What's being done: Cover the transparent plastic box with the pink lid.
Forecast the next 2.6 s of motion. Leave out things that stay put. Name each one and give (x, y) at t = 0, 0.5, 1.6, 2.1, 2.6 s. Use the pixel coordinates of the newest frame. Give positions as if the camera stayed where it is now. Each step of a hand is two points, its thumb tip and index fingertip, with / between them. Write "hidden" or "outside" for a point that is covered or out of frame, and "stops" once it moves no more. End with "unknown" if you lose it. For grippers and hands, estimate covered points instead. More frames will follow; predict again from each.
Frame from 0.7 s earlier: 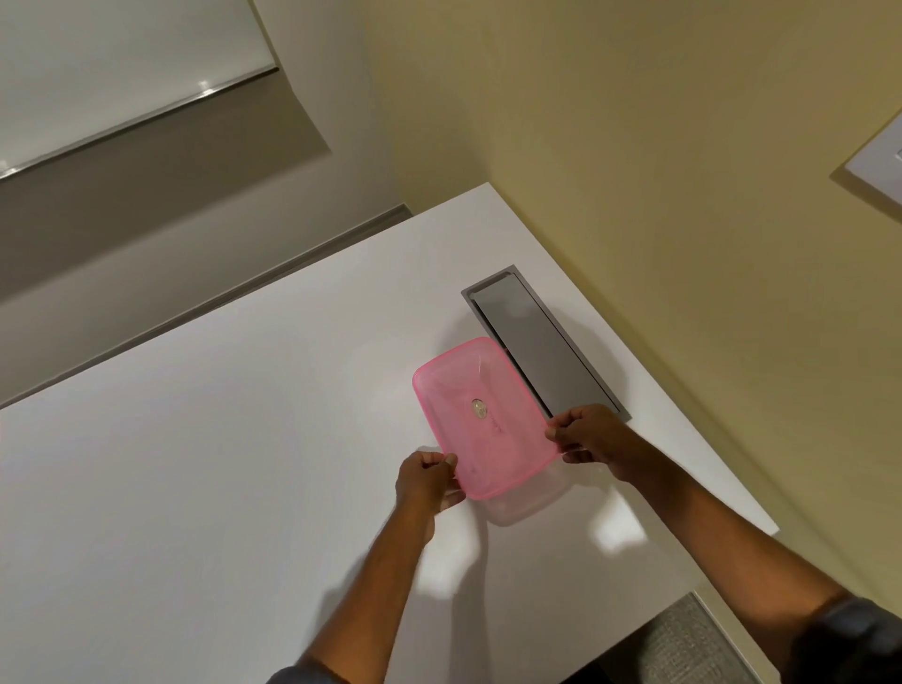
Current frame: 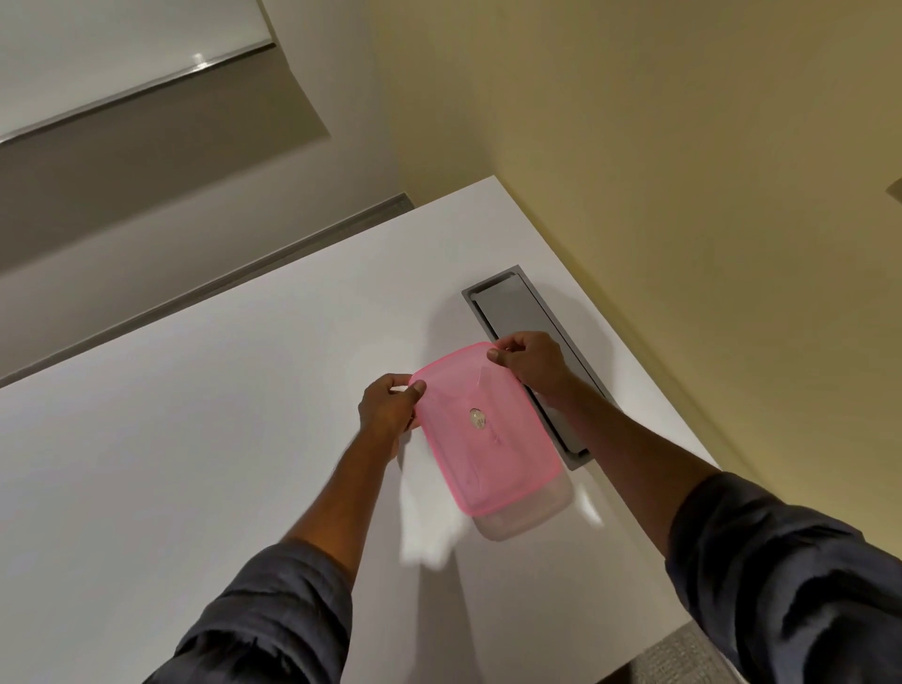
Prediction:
left hand: (421, 385)/(415, 384) (417, 384)/(412, 385) (451, 472)/(445, 488) (472, 496)/(462, 518) (483, 516)/(473, 526)
right hand: (492, 354)/(497, 353) (498, 356)/(503, 359) (534, 434)/(550, 437) (543, 461)/(561, 462) (550, 468)/(564, 475)

